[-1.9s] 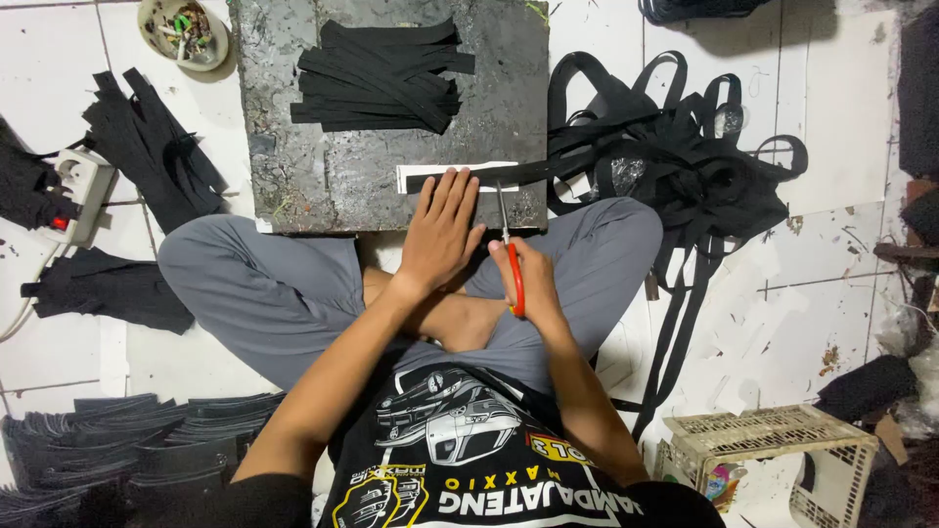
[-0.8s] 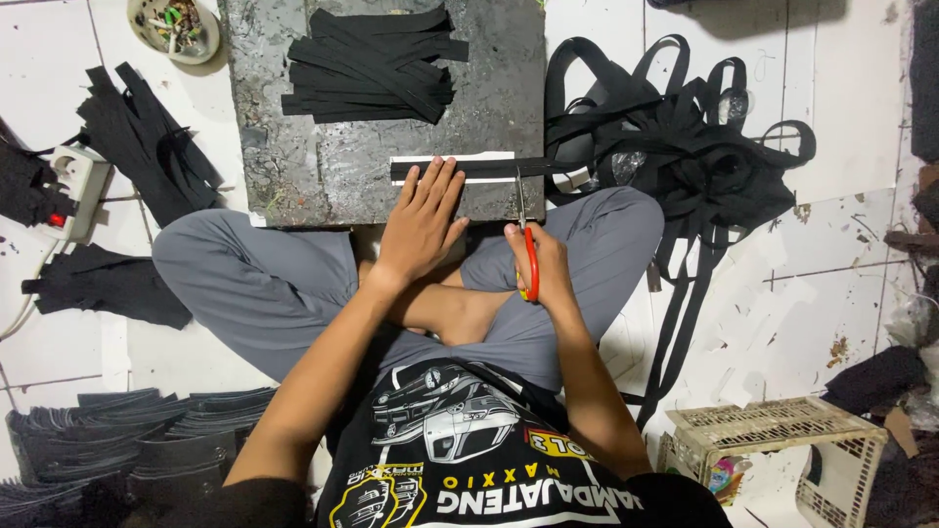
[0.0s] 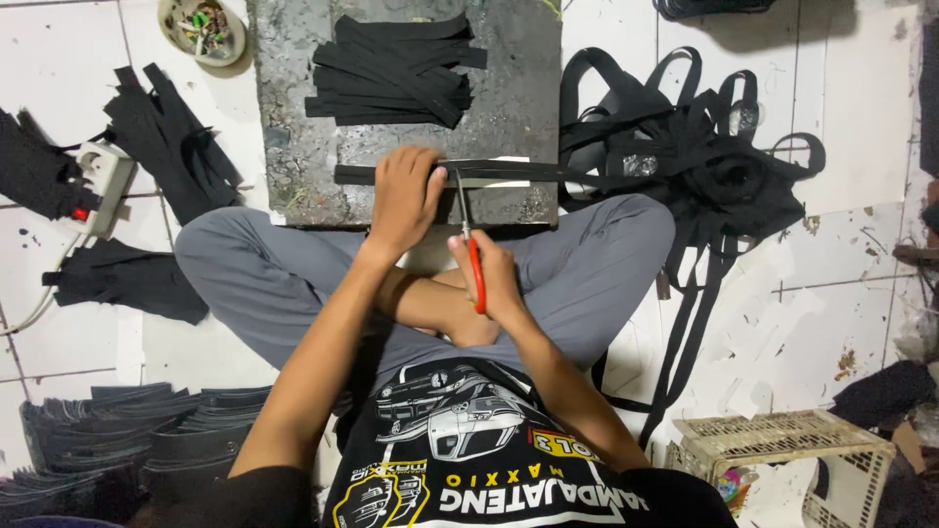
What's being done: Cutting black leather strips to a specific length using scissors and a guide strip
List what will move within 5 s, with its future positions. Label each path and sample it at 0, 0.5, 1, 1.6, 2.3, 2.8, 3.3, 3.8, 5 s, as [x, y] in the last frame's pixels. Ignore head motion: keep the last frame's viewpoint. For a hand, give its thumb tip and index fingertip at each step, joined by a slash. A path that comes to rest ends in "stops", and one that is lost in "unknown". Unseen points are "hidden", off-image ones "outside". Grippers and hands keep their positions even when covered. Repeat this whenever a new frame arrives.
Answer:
red and yellow handled scissors: [469, 242] [459, 233] [456, 228] [453, 226] [455, 227] [469, 243] [536, 237] [527, 240] [538, 237]
short cut black strip: hidden hidden hidden hidden hidden [369, 173] [403, 81] hidden hidden
left hand: [448, 170]/[443, 153] [428, 170]/[426, 177] [428, 169]/[424, 177] [430, 169]/[425, 179] [431, 172]/[426, 181] [425, 154]/[420, 165] [448, 91]/[447, 60] [503, 214]/[502, 169] [466, 212]/[463, 172]
right hand: [457, 239]/[458, 246] [445, 228]/[446, 243] [442, 224]/[445, 245] [442, 221]/[448, 247] [446, 217]/[440, 238] [455, 236]/[461, 247] [525, 225]/[516, 243] [512, 230]/[512, 247] [525, 230]/[525, 250]

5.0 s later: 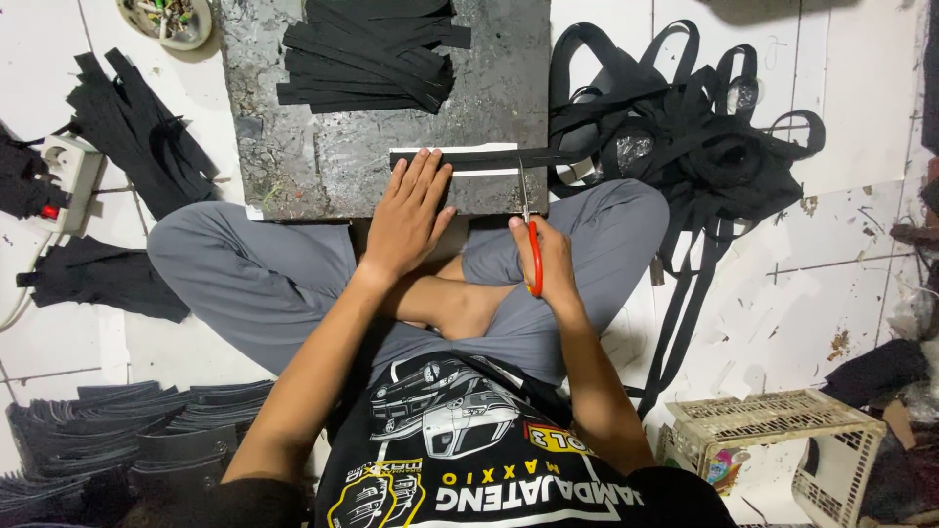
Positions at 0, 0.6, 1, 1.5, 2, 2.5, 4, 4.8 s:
red and yellow handled scissors: [530, 229] [447, 229] [448, 219] [448, 217] [448, 220] [512, 235] [535, 224] [529, 223]
long black strip: [540, 157] [527, 144] [523, 146] [522, 145] [528, 140] [528, 140] [540, 156] [539, 156]
short cut black strip: hidden hidden hidden hidden [356, 163] [349, 93] hidden hidden
left hand: [454, 204]/[451, 162] [419, 151]/[419, 154] [419, 156]/[414, 170] [421, 158]/[417, 167] [422, 158]/[418, 166] [412, 88]/[403, 85] [482, 208]/[473, 158] [481, 211]/[474, 159]
right hand: [517, 221]/[517, 242] [435, 227]/[434, 236] [434, 219]/[435, 228] [438, 212]/[442, 230] [436, 214]/[441, 235] [502, 224]/[494, 242] [524, 216]/[519, 236] [512, 218]/[514, 239]

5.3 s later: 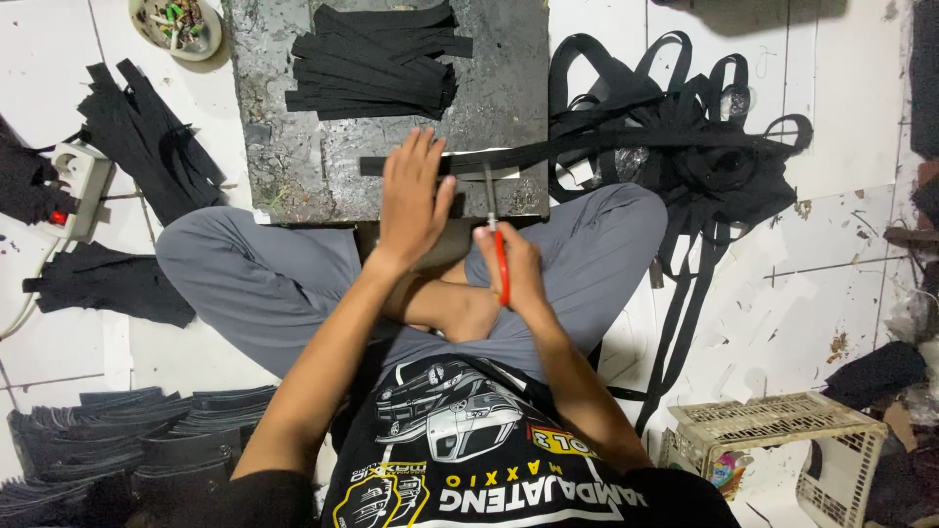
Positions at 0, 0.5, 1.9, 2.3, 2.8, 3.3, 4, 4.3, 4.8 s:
red and yellow handled scissors: [494, 235] [453, 230] [450, 226] [451, 225] [509, 238] [525, 227] [530, 233] stops
short cut black strip: hidden hidden hidden [362, 179] [346, 96] hidden hidden hidden hidden
left hand: [450, 177]/[445, 137] [427, 167]/[420, 178] [427, 170]/[419, 182] [425, 169]/[417, 180] [404, 86]/[391, 86] [491, 205]/[493, 169] [476, 219]/[465, 174] [481, 221]/[465, 171] [505, 221]/[497, 164]
right hand: [484, 233]/[486, 239] [440, 229]/[443, 242] [440, 220]/[438, 240] [437, 219]/[446, 243] [497, 233]/[497, 252] [511, 222]/[511, 241] [516, 227]/[515, 249] stops

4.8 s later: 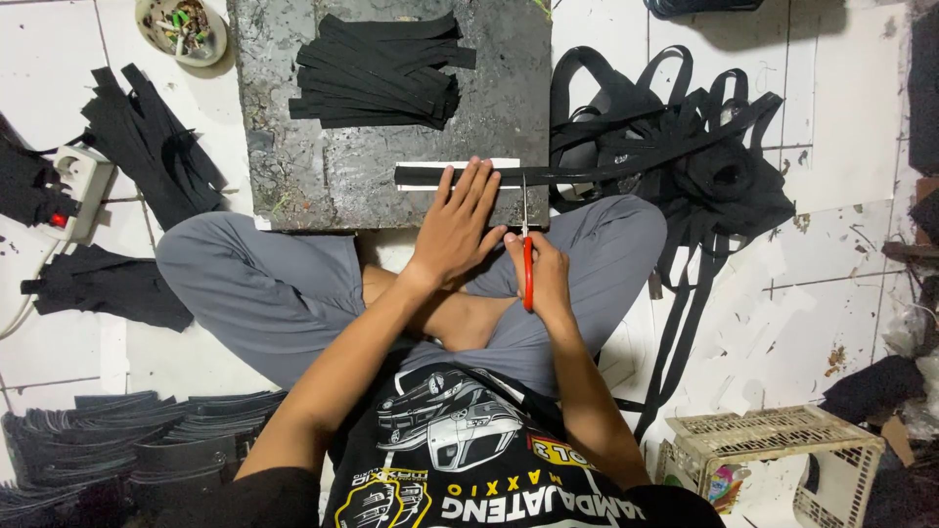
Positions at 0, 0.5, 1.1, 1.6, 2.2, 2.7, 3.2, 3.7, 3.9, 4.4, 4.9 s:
red and yellow handled scissors: [527, 243] [530, 242] [528, 240] [529, 239] [526, 237] [484, 244] [461, 231] [460, 230] [460, 229] [500, 251] [527, 236]
long black strip: [541, 176] [541, 176] [539, 174] [539, 173] [539, 171] [535, 166] [528, 161] [526, 161] [532, 159] [532, 159] [540, 155]
short cut black strip: hidden hidden hidden hidden hidden hidden hidden hidden [374, 189] [354, 110] hidden
left hand: [505, 228]/[498, 172] [506, 226]/[498, 171] [505, 226]/[497, 173] [504, 224]/[498, 172] [502, 222]/[497, 169] [469, 167]/[462, 152] [436, 172]/[432, 182] [435, 169]/[430, 183] [434, 170]/[431, 182] [421, 102]/[409, 103] [488, 182]/[489, 146]
right hand: [512, 239]/[514, 249] [514, 240]/[515, 252] [513, 236]/[515, 255] [516, 233]/[516, 260] [508, 235]/[510, 247] [471, 240]/[471, 244] [447, 231]/[448, 240] [447, 223]/[453, 251] [446, 225]/[452, 248] [487, 243]/[485, 262] [515, 224]/[513, 245]

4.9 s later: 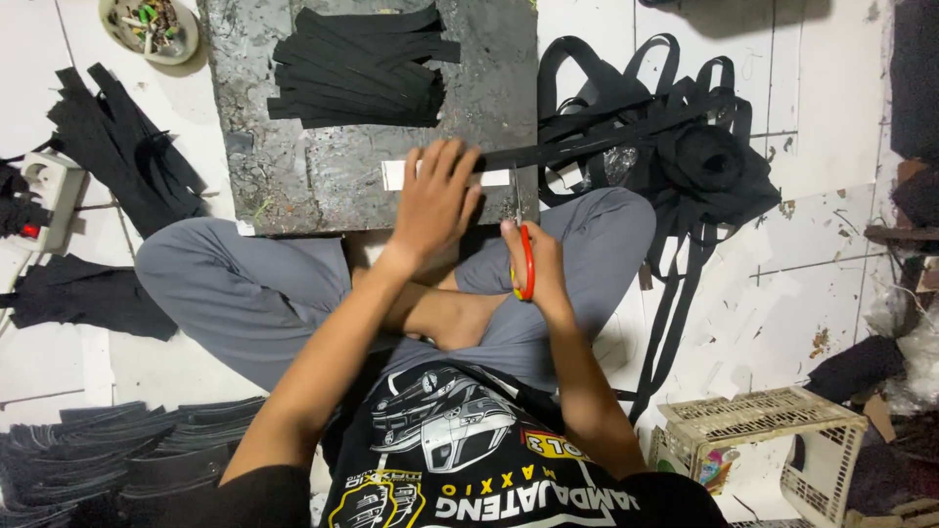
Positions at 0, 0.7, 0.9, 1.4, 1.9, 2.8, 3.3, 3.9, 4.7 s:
red and yellow handled scissors: [521, 238] [523, 241] [536, 238] [523, 244] [527, 243] [528, 243] [529, 241] [526, 240] [461, 245]
long black strip: [531, 155] [539, 165] [541, 165] [541, 173] [541, 170] [541, 170] [540, 169] [539, 169] [529, 159]
left hand: [479, 185]/[479, 148] [481, 218]/[474, 167] [481, 220]/[473, 168] [492, 222]/[484, 172] [508, 219]/[506, 170] [505, 216]/[501, 170] [503, 216]/[500, 171] [501, 217]/[499, 171] [430, 180]/[427, 188]
right hand: [508, 226]/[507, 247] [510, 234]/[507, 251] [523, 231]/[516, 245] [509, 238]/[508, 257] [511, 237]/[512, 255] [514, 238]/[514, 249] [515, 238]/[513, 246] [513, 233]/[512, 243] [450, 242]/[447, 254]

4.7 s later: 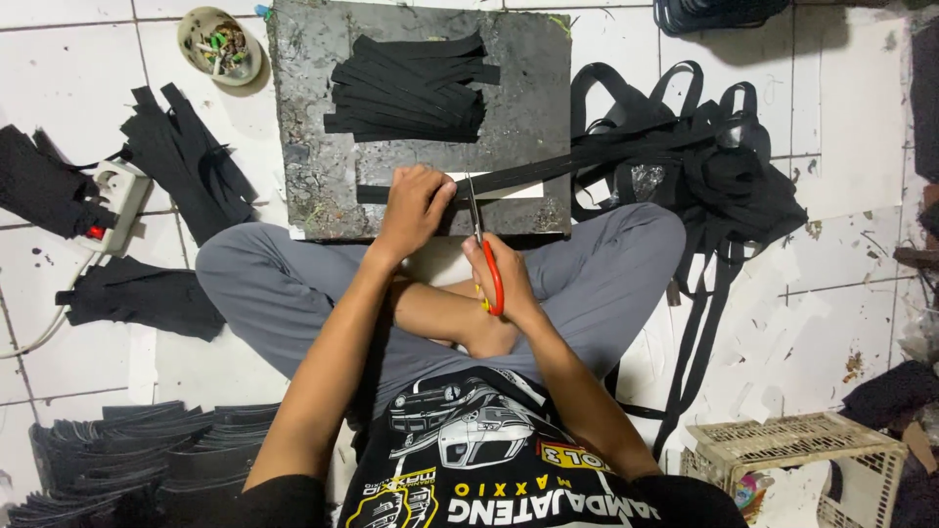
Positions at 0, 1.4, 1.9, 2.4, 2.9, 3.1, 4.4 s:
red and yellow handled scissors: [483, 246] [480, 244] [479, 239] [481, 242] [551, 247] [552, 238] [545, 246]
short cut black strip: hidden hidden hidden [402, 193] [388, 111] [390, 119] hidden
left hand: [455, 185]/[451, 193] [448, 185]/[444, 197] [448, 186]/[445, 198] [448, 183]/[445, 195] [457, 86]/[439, 86] [469, 107]/[463, 84] [483, 230]/[477, 186]
right hand: [472, 243]/[469, 255] [471, 238]/[468, 254] [467, 233]/[468, 253] [468, 240]/[479, 261] [541, 230]/[531, 250] [543, 225]/[534, 248] [535, 237]/[531, 258]

